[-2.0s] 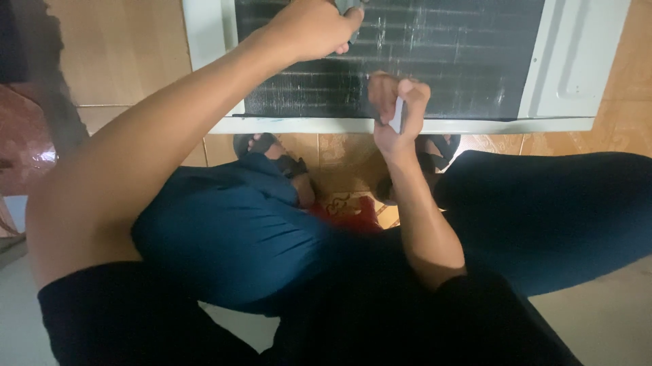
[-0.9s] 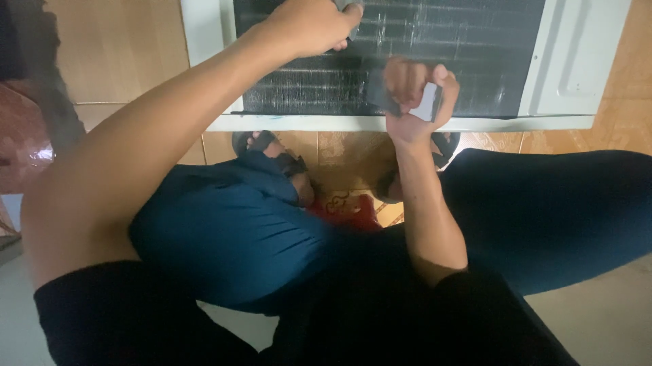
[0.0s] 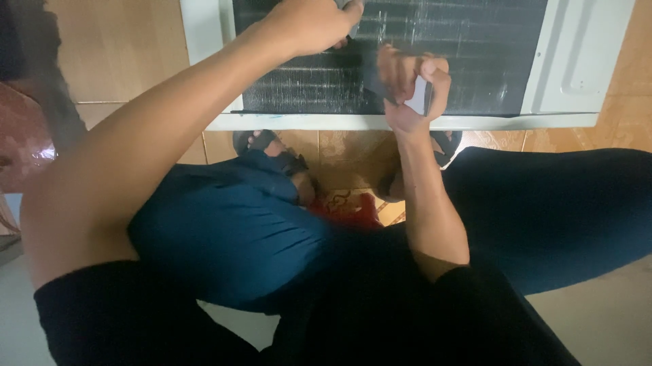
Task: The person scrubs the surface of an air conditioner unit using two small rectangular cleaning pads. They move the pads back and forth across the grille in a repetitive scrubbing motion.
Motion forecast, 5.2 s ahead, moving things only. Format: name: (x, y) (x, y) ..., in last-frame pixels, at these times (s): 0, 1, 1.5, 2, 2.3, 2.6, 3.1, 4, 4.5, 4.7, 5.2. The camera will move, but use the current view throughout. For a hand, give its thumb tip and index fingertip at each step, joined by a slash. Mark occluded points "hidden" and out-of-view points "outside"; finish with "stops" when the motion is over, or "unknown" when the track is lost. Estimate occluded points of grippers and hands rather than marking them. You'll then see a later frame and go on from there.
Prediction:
plain gray rectangular pad: (347, 6) (345, 5) (344, 4) (342, 5) (341, 6) (342, 3) (335, 19) (323, 48) stops
gray pad with white label: (401, 89) (401, 94) (398, 93) (402, 84) (404, 88) (403, 88) (395, 81) (414, 78) (399, 85) (399, 82) (384, 79)
left hand: (357, 4)/(345, 28) (357, 6)/(350, 24) (356, 4)/(348, 24) (358, 3)/(346, 29) (356, 3)/(343, 31) (356, 4)/(346, 26) (354, 4)/(344, 25) (330, 66)/(336, 67) stops
right hand: (429, 65)/(411, 99) (411, 72)/(399, 105) (412, 71)/(398, 105) (437, 64)/(418, 98) (449, 69)/(421, 99) (444, 74)/(416, 102) (473, 69)/(406, 87) (441, 34)/(428, 61) (430, 30)/(411, 64) (432, 23)/(410, 59) (409, 14)/(393, 50)

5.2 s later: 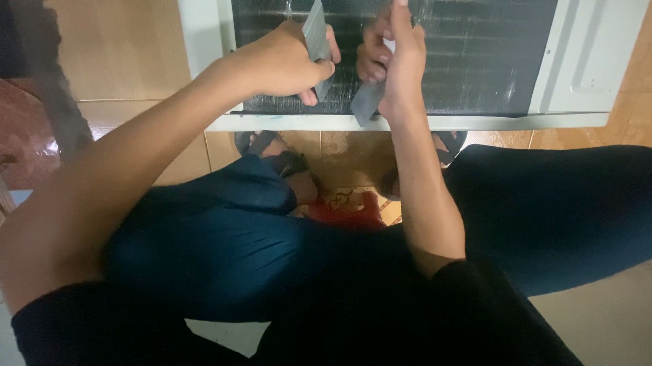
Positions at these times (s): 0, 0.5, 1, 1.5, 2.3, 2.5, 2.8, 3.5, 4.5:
gray pad with white label: (379, 76) (365, 62) (374, 68) hidden hidden hidden (383, 51) (379, 65) (364, 57)
left hand: (324, 63)/(332, 61) (322, 66)/(313, 52) (321, 62)/(316, 52) (322, 59)/(305, 59) (324, 54)/(334, 51) (326, 55)/(334, 56) (331, 56)/(335, 58) (325, 57)/(333, 56) (323, 57)/(300, 52)
right hand: (404, 6)/(388, 45) (369, 6)/(355, 37) (389, 25)/(366, 41) outside outside outside/(390, 3) outside/(388, 9) outside/(375, 38) outside/(351, 21)

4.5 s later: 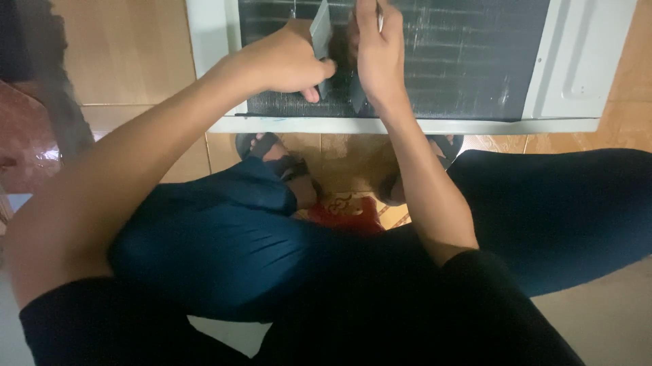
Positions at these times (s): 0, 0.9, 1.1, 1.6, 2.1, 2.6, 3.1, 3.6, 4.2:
plain gray rectangular pad: (322, 42) (326, 36) (331, 36) (331, 35) (325, 33) (324, 29) (319, 26) (308, 14) (299, 6)
gray pad with white label: (365, 63) (379, 86) (380, 81) (374, 76) (363, 104) (377, 69) (372, 28) (386, 22) (406, 13)
left hand: (325, 63)/(302, 58) (326, 61)/(328, 52) (329, 60)/(330, 45) (322, 60)/(325, 61) (327, 55)/(335, 52) (321, 55)/(307, 63) (324, 43)/(305, 66) (321, 27)/(328, 17) (316, 18)/outside
right hand: outside/(352, 29) (401, 66)/(386, 75) (437, 84)/(378, 78) (388, 38)/(365, 78) (373, 69)/(360, 109) (396, 32)/(382, 53) outside/(363, 10) unknown

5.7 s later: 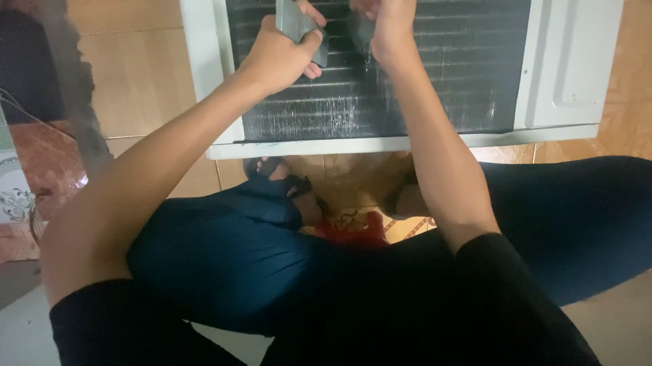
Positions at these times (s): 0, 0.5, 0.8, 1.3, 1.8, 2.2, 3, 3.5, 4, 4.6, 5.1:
plain gray rectangular pad: (298, 27) (300, 26) (298, 26) (301, 28) (303, 28) (305, 30) (293, 24) (293, 23) (291, 25) (302, 27) (305, 49)
gray pad with white label: hidden hidden hidden hidden hidden hidden hidden (415, 16) (420, 45) (420, 39) (419, 39)
left hand: (314, 35)/(322, 25) (315, 35)/(323, 23) (314, 36)/(322, 24) (317, 38)/(324, 25) (316, 39)/(327, 25) (321, 39)/(329, 25) (309, 30)/(316, 13) (307, 31)/(315, 14) (303, 32)/(313, 18) (306, 42)/(314, 29) (310, 61)/(312, 43)

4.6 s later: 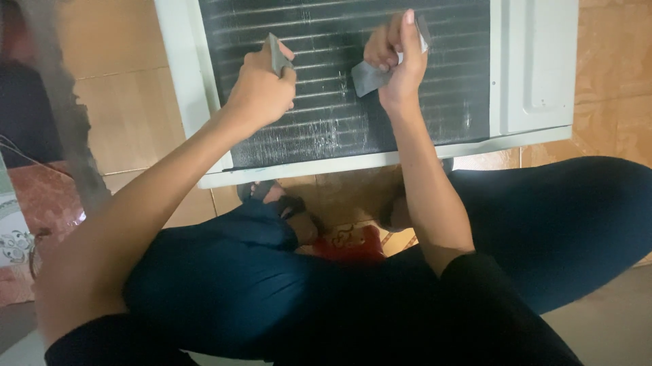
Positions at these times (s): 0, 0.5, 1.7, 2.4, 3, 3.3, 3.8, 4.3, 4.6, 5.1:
plain gray rectangular pad: (279, 57) (284, 77) (290, 96) (292, 122) (284, 102) (284, 80) (290, 78) (303, 79) (304, 77) (302, 71)
gray pad with white label: (388, 63) (388, 63) (384, 65) (382, 64) (374, 69) (361, 116) (352, 128) (349, 126) (346, 126) (332, 76)
left hand: (285, 71)/(291, 58) (290, 88)/(291, 70) (292, 102)/(296, 87) (293, 127)/(294, 107) (293, 116)/(299, 107) (294, 95)/(302, 88) (301, 92)/(309, 86) (308, 92)/(309, 84) (307, 91)/(311, 82) (305, 89)/(306, 84)
right hand: (411, 20)/(401, 52) (409, 19)/(399, 51) (409, 22)/(397, 52) (404, 24)/(393, 52) (386, 29)/(379, 61) (377, 86)/(369, 111) (365, 88)/(360, 116) (362, 86)/(356, 116) (359, 86)/(353, 115) (317, 66)/(315, 71)

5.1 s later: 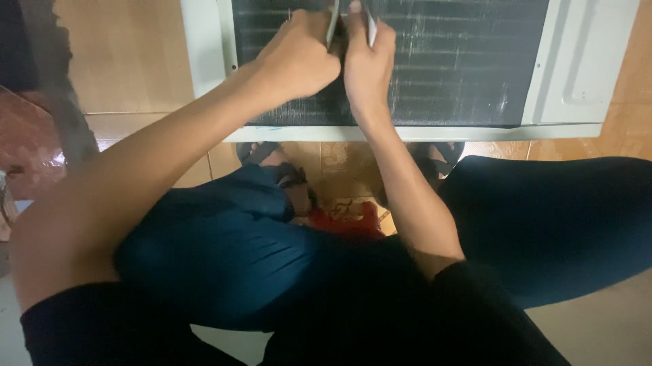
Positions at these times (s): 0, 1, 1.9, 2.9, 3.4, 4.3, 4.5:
plain gray rectangular pad: (333, 22) (311, 10) (300, 8) (306, 4) (308, 4) (318, 18) (318, 25)
gray pad with white label: (368, 33) (356, 95) hidden (361, 89) (354, 82) (466, 28) (454, 30)
left hand: (335, 45)/(335, 40) (316, 31)/(324, 24) (310, 28)/(319, 18) (311, 17)/outside (313, 19)/outside (327, 37)/(343, 17) (330, 39)/(346, 19)
right hand: (355, 16)/(347, 25) (358, 73)/(339, 75) (357, 40)/(351, 72) (352, 82)/(345, 81) (346, 82)/(346, 70) (456, 42)/(461, 23) (451, 40)/(457, 21)

